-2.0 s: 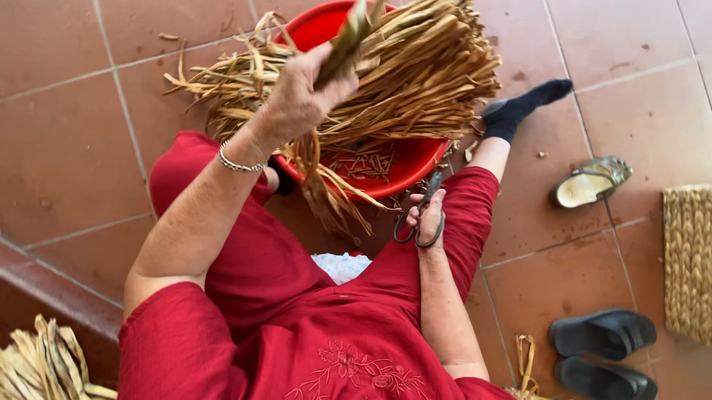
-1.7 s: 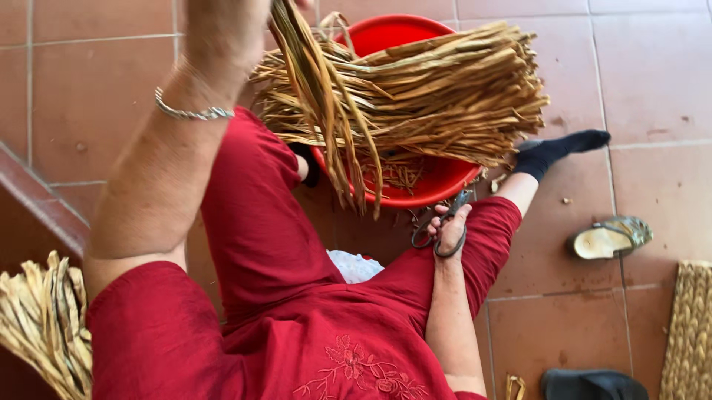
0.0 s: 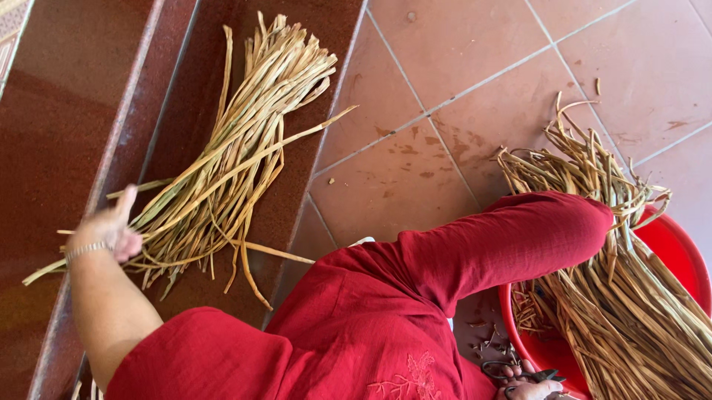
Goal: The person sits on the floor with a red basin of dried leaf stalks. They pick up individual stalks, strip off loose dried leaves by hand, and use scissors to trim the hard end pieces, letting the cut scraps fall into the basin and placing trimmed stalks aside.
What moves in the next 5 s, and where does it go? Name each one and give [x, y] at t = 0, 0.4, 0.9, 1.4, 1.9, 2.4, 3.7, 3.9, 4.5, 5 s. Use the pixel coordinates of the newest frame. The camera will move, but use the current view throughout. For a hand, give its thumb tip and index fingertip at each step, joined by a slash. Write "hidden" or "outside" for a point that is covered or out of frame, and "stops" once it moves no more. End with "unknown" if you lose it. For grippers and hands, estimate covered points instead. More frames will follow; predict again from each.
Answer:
black metal scissors: [523, 379] [524, 385] [526, 377] outside outside outside outside outside outside outside
small bunch of dried stalks: [209, 187] [208, 185] [196, 133] hidden hidden hidden hidden hidden hidden hidden
left hand: [188, 180]/[177, 189] [326, 137]/[331, 135] [284, 75]/[278, 59] [607, 103]/[620, 94] outside outside outside outside outside outside
right hand: [565, 374]/[534, 355] [564, 370]/[535, 355] [561, 357]/[533, 348] outside outside outside outside outside outside outside

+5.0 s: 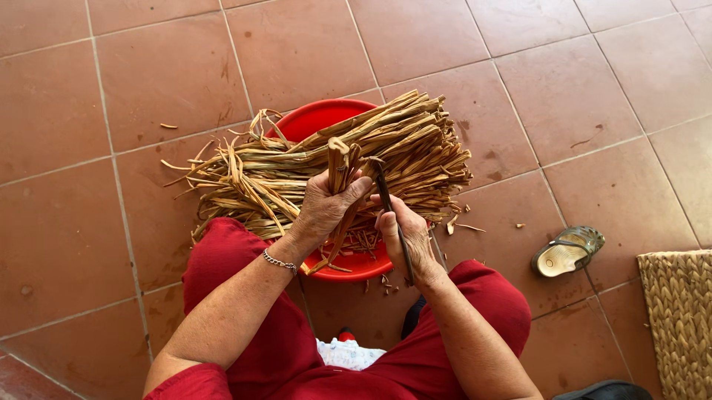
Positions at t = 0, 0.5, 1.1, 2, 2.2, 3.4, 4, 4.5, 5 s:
black metal scissors: [392, 222] [390, 226] [393, 231] [414, 222] [411, 223] [397, 236] [400, 234] [407, 231] [445, 211]
small bunch of dried stalks: [339, 200] [344, 205] [344, 211] [366, 224] [364, 224] [347, 218] [351, 217] [358, 217] [369, 226]
left hand: [363, 182]/[365, 180] [366, 187]/[369, 187] [367, 195]/[369, 195] [379, 221]/[383, 207] [378, 216]/[381, 206] [372, 191]/[380, 192] [377, 188]/[385, 196] [384, 191]/[396, 192] [390, 203]/[397, 202]
right hand: [384, 210]/[375, 195] [384, 215]/[377, 212] [392, 221]/[379, 212] [392, 218]/[389, 216] [390, 217]/[388, 219] [394, 225]/[382, 215] [396, 223]/[388, 217] [405, 219]/[395, 206] [423, 202]/[419, 202]

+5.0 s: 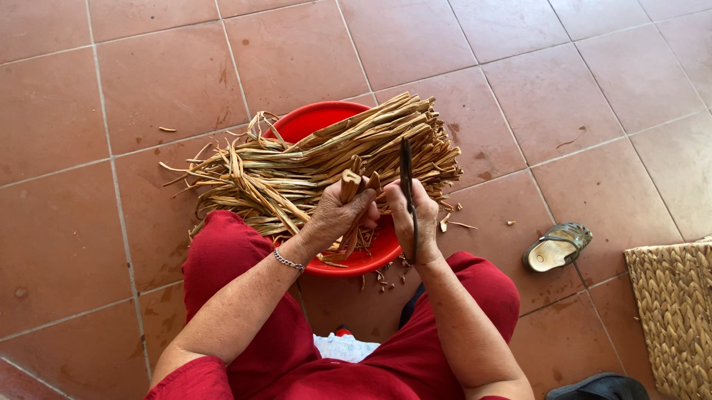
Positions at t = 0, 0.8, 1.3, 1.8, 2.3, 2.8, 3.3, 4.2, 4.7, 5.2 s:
black metal scissors: [408, 197] [396, 210] [408, 202] [384, 213] [380, 217] [387, 208] [400, 208] [412, 200] stops
small bunch of dried stalks: [353, 211] [366, 211] [358, 211] [339, 201] [341, 205] [349, 206] [360, 208] [362, 206] [364, 206] [352, 190]
left hand: [368, 193]/[374, 193] [382, 217]/[380, 192] [377, 203]/[375, 197] [355, 175]/[360, 177] [357, 178]/[364, 176] [367, 187]/[373, 187] [373, 194]/[370, 181] [376, 192]/[381, 181] [379, 198]/[381, 191] [370, 173]/[374, 166]
right hand: [391, 190]/[389, 191] [370, 211]/[374, 203] [387, 202]/[385, 199] [376, 202]/[374, 190] [372, 204]/[377, 209] [381, 197]/[381, 202] [369, 206]/[381, 198] [387, 202]/[387, 196] [394, 195]/[393, 199] [406, 187]/[391, 186]

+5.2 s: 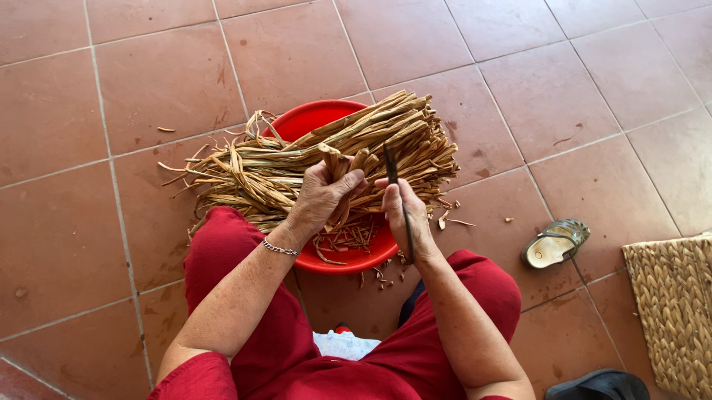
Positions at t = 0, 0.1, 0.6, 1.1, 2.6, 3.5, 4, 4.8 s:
black metal scissors: [397, 200] [391, 205] [385, 208] [382, 209] [383, 206] [379, 209] [395, 199] [385, 197]
small bunch of dried stalks: [340, 189] [339, 187] [342, 188] [340, 189] [334, 190] [340, 196] [348, 196] [362, 205]
right hand: [391, 186]/[378, 186] [384, 190]/[374, 189] [384, 194]/[372, 199] [379, 196]/[370, 201] [379, 194]/[364, 197] [372, 198]/[369, 199] [367, 196]/[371, 188] [356, 209]/[361, 187]

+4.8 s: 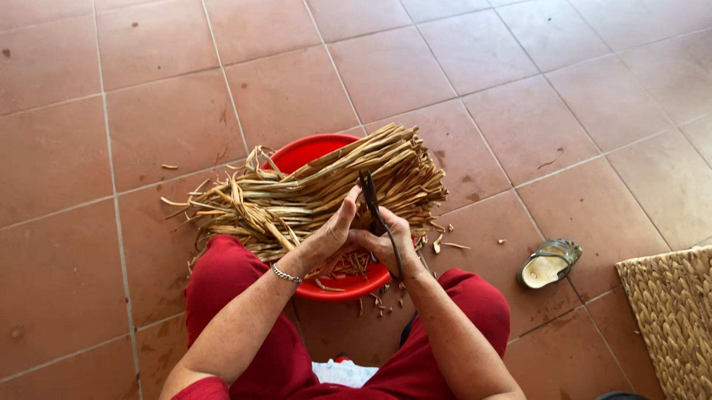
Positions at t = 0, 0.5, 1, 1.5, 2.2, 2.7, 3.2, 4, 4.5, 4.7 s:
black metal scissors: [377, 220] [375, 227] [464, 205] [434, 239] [433, 255] [393, 264] [386, 234] [375, 230] [373, 235] [373, 236]
small bunch of dried stalks: [356, 228] [353, 236] [351, 190] [333, 210] [273, 193] [247, 175] [304, 197] [318, 201] stops
left hand: [347, 200]/[364, 184] [374, 215]/[374, 202] [348, 204]/[363, 234] [299, 169]/[307, 168] [154, 109]/[174, 107] [230, 124]/[256, 119] [325, 185]/[332, 171] [341, 193]/[344, 194] stops
right hand: [350, 233]/[355, 212] [355, 236]/[358, 227] [440, 185]/[444, 185] [403, 241]/[404, 235] [412, 258]/[415, 256] [374, 275]/[387, 249] [379, 241]/[374, 213] [357, 235]/[368, 207] [359, 233]/[366, 213] [360, 232]/[364, 215]

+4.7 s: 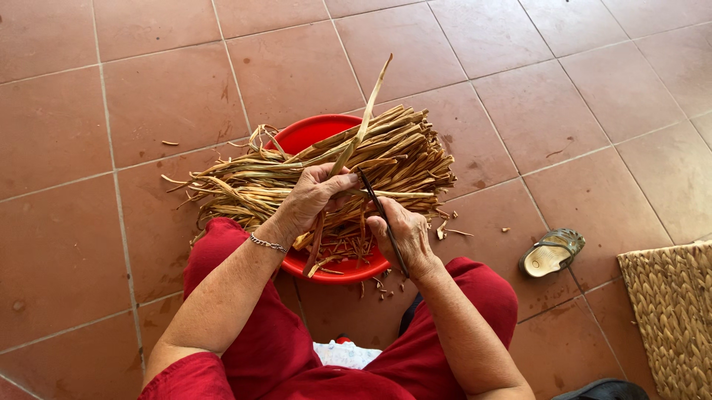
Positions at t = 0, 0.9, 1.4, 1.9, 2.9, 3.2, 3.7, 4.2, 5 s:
black metal scissors: [383, 220] [438, 194] [446, 198] [405, 208] [355, 232] [347, 243] [350, 234] [339, 225] [412, 186]
small bunch of dried stalks: [328, 183] [338, 210] [331, 202] [290, 176] [246, 177] [232, 177] [218, 181] [259, 170] [374, 204]
left hand: [351, 177]/[353, 180] [357, 203]/[367, 207] [353, 213]/[356, 193] [314, 158]/[321, 153] [254, 163]/[267, 153] [241, 166]/[255, 156] [222, 174]/[237, 162] [261, 147]/[273, 130] [362, 254]/[374, 214]
right hand: [369, 215]/[373, 198] [446, 187]/[422, 170] [463, 188]/[430, 182] [411, 196]/[387, 195] [381, 207]/[343, 216] [367, 218]/[332, 231] [364, 203]/[337, 222] [315, 230]/[324, 208] [386, 180]/[384, 179]

